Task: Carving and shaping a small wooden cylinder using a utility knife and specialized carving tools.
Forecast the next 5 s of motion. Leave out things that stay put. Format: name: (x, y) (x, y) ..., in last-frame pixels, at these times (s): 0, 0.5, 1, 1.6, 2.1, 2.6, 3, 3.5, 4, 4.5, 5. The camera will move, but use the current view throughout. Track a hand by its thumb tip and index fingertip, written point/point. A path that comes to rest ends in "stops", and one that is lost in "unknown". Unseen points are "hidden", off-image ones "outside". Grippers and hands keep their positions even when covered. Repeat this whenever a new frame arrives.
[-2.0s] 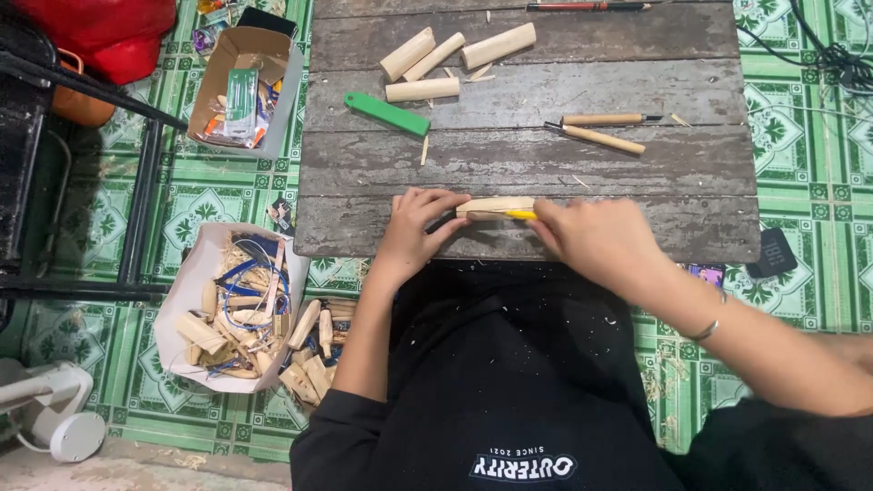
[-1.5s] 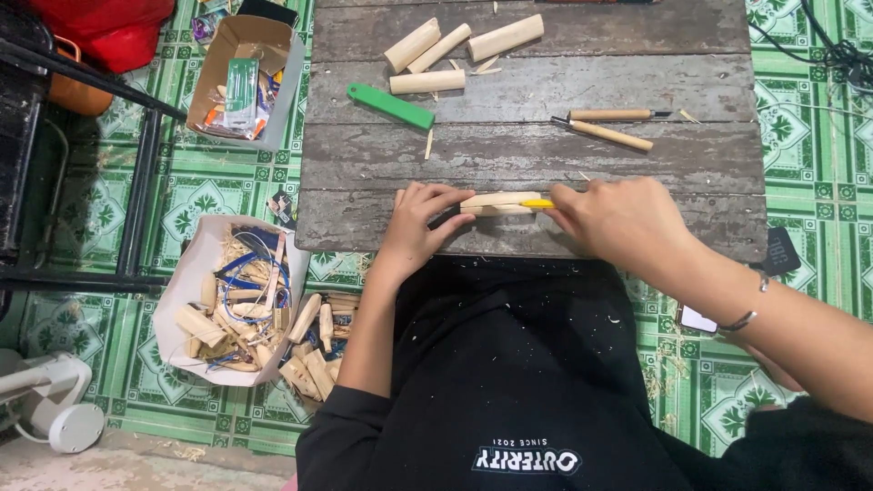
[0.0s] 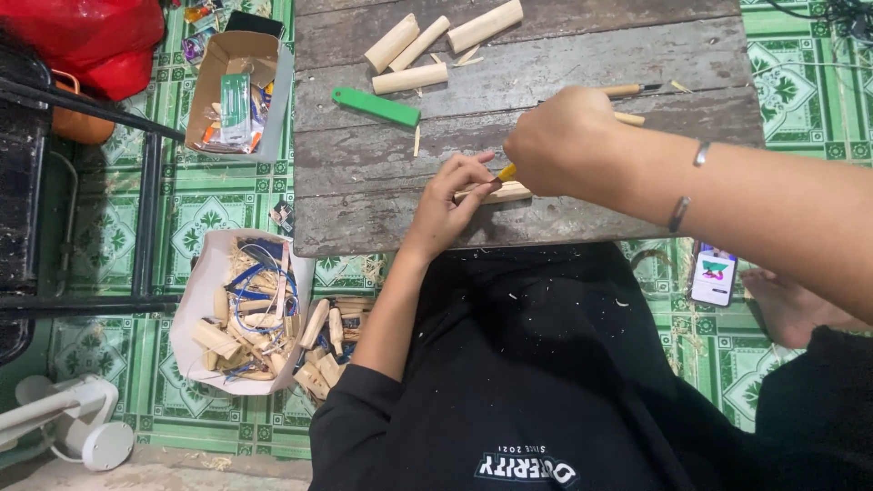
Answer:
pale wooden cylinder: (496, 194) (497, 193) (499, 191) (494, 189) (505, 205) (511, 194) (522, 166) (523, 184) (518, 178) (526, 187) (527, 191)
yellow utility knife: (509, 172) (507, 170) (502, 171) (546, 182) (568, 209) (561, 193) (555, 172) (631, 129) (604, 179) stops
wooden-handled carving tool: (622, 90) (622, 90) (622, 90) (622, 90) (622, 90) (622, 90) (622, 90) (622, 90) (622, 90) (601, 95) (615, 76)
left hand: (491, 188)/(494, 190) (491, 187)/(493, 189) (497, 184)/(492, 188) (438, 170)/(417, 136) (431, 171)/(420, 143) (431, 174)/(416, 143) (430, 176)/(415, 146) (513, 218)/(506, 164) (505, 200)/(506, 168) (509, 205)/(514, 180) (515, 212)/(514, 179)
right hand: (549, 165)/(566, 163) (547, 166)/(557, 168) (534, 157)/(546, 164) (563, 195)/(563, 170) (597, 229)/(583, 200) (576, 203)/(580, 177) (598, 168)/(616, 176) (654, 155)/(645, 122) (610, 151)/(625, 124) (631, 103)/(634, 88) (605, 102)/(610, 58)

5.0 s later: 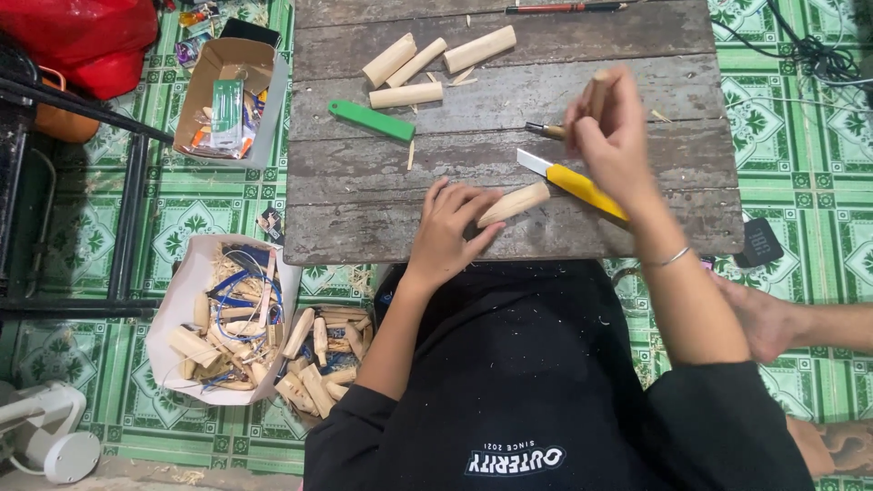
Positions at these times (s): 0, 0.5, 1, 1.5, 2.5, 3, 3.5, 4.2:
pale wooden cylinder: (513, 205) (495, 213) (497, 211) (498, 209) (476, 218) (454, 227) stops
wooden-handled carving tool: (596, 101) (517, 170) (530, 182) (532, 177) hidden hidden hidden (532, 173)
left hand: (501, 224)/(500, 193) (502, 226)/(496, 201) (499, 224)/(500, 198) (499, 225)/(500, 198) (554, 153)/(579, 169) (538, 141)/(556, 160) (538, 140)/(553, 169) (522, 133)/(528, 192)
right hand: (586, 125)/(591, 85) (542, 151)/(509, 191) (546, 165)/(537, 202) (546, 162)/(537, 199) (529, 172)/(510, 206) (534, 164)/(507, 188) (545, 160)/(509, 171) (572, 151)/(576, 136)

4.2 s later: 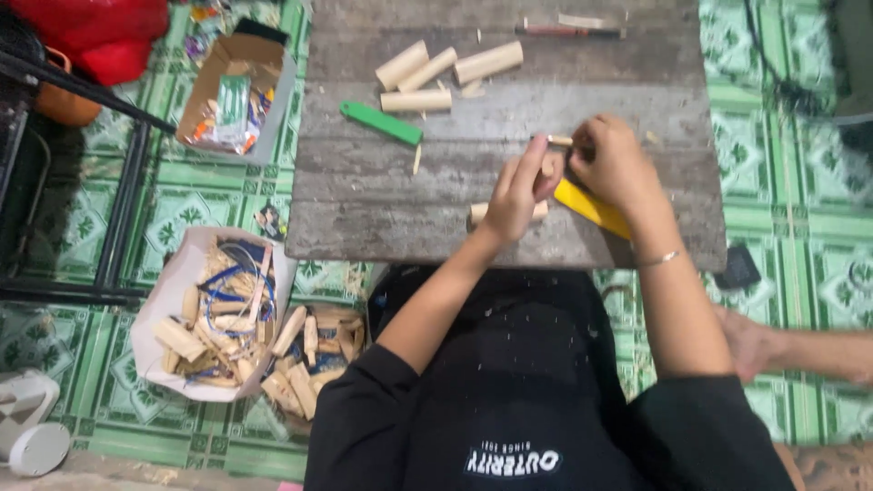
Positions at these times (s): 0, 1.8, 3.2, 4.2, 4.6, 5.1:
wooden-handled carving tool: (567, 142) (621, 79) (577, 111) (603, 116) (694, 97) (667, 96)
right hand: (576, 160)/(580, 146) (574, 65)/(580, 117) (545, 92)/(559, 139) (572, 72)/(604, 86) (605, 78)/(606, 85) (615, 70)/(630, 76)

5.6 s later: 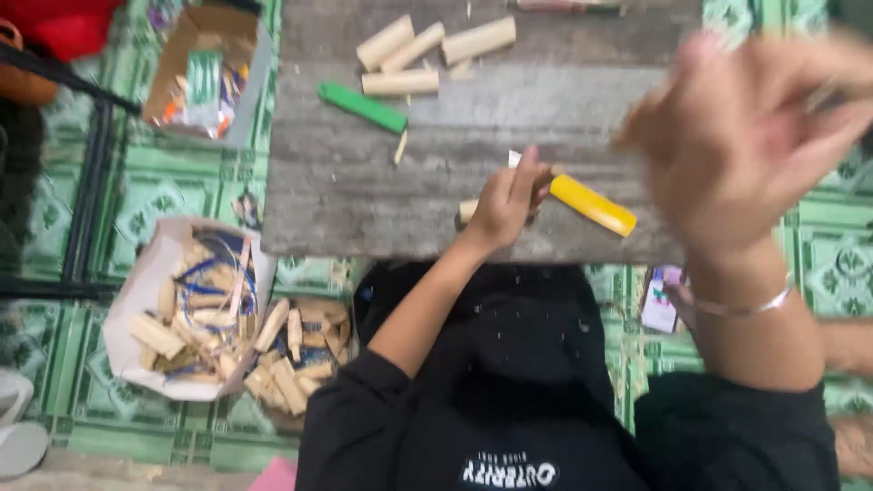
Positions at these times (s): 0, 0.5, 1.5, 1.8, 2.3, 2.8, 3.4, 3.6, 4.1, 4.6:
pale wooden cylinder: (494, 210) (494, 210) (494, 210) (494, 210) (494, 210) (494, 210) (494, 210) (499, 215) (507, 223) (497, 219)
wooden-handled carving tool: (551, 173) (540, 173) (532, 174) (531, 174) (522, 175) (528, 174) (523, 174) (522, 185) (520, 208) (483, 163)
wooden-handled carving tool: (737, 116) (662, 104) (668, 136) (621, 126) (713, 106) (645, 117) (626, 96) (615, 111) (596, 137) (584, 153)
left hand: (532, 153)/(561, 184) (525, 152)/(531, 205) (521, 152)/(523, 207) (518, 159)/(523, 199) (514, 152)/(512, 196) (520, 153)/(521, 198) (518, 150)/(519, 194) (520, 162)/(536, 194) (493, 240)/(491, 210) (478, 221)/(478, 214)
right hand: (721, 38)/(759, 123) (623, 65)/(670, 105) (613, 96)/(665, 140) (616, 85)/(610, 122) (610, 78)/(624, 94) (591, 104)/(617, 140) (558, 98)/(604, 145) (523, 195)/(540, 170) (575, 167)/(554, 137) (563, 183)/(561, 168)

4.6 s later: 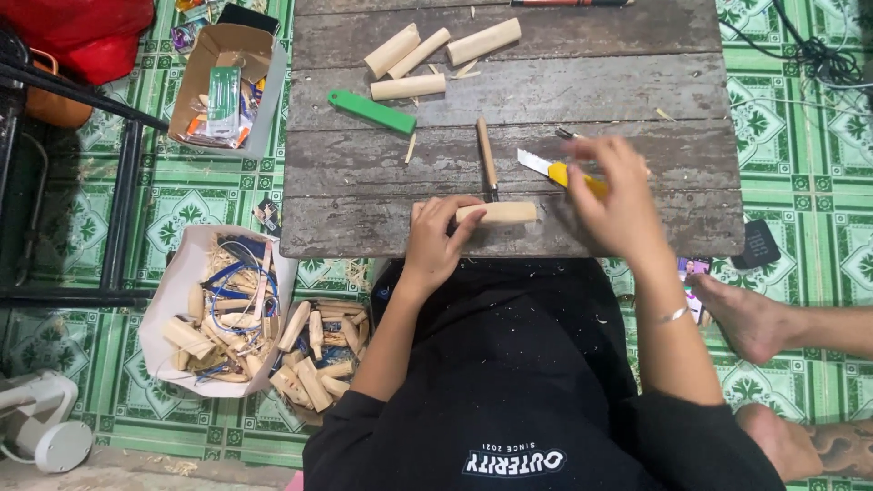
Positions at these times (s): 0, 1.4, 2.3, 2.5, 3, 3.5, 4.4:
pale wooden cylinder: (496, 213) (495, 302) (470, 288) (473, 303) (474, 347) (466, 355) (450, 341)
wooden-handled carving tool: (486, 157) hidden (531, 319) (521, 332) (521, 359) (508, 378) (493, 362)
wooden-handled carving tool: (584, 142) (613, 153) stops
left hand: (483, 215)/(483, 208) (519, 312)/(512, 271) (464, 300)/(482, 249) (487, 326)/(489, 267) (505, 347)/(485, 311) (502, 367)/(485, 328) (429, 358)/(437, 312)
right hand: (568, 173)/(565, 158) (504, 335)/(494, 339) (537, 335)/(519, 310) (518, 348)/(500, 322) (517, 372)/(505, 344) (513, 382)/(507, 346) (495, 366)/(490, 326)

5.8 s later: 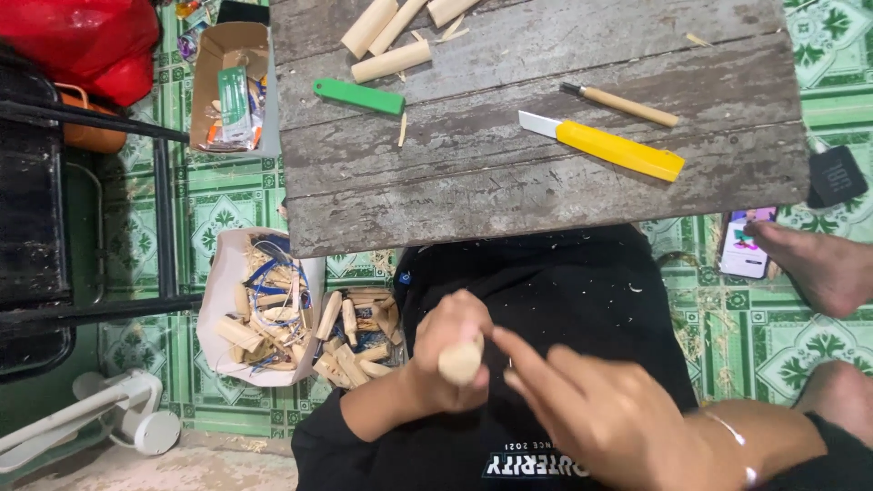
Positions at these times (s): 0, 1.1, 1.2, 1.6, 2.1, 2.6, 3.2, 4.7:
pale wooden cylinder: (461, 359) (492, 184) (488, 161) (496, 141) (477, 145) (478, 141) (478, 141) (437, 129)
wooden-handled carving tool: hidden (518, 202) (525, 190) (536, 162) (517, 165) (520, 164) (519, 164) (453, 129)
left hand: (492, 363)/(482, 334) (506, 194)/(497, 154) (512, 174)/(496, 140) (517, 172)/(495, 114) (496, 160)/(482, 120) (497, 158)/(485, 124) (498, 158)/(485, 122) (464, 150)/(441, 109)
right hand: (523, 379)/(506, 332) (513, 217)/(511, 201) (513, 199)/(508, 182) (536, 174)/(531, 151) (513, 181)/(509, 154) (528, 175)/(510, 151) (525, 175)/(508, 151) (487, 142)/(473, 121)

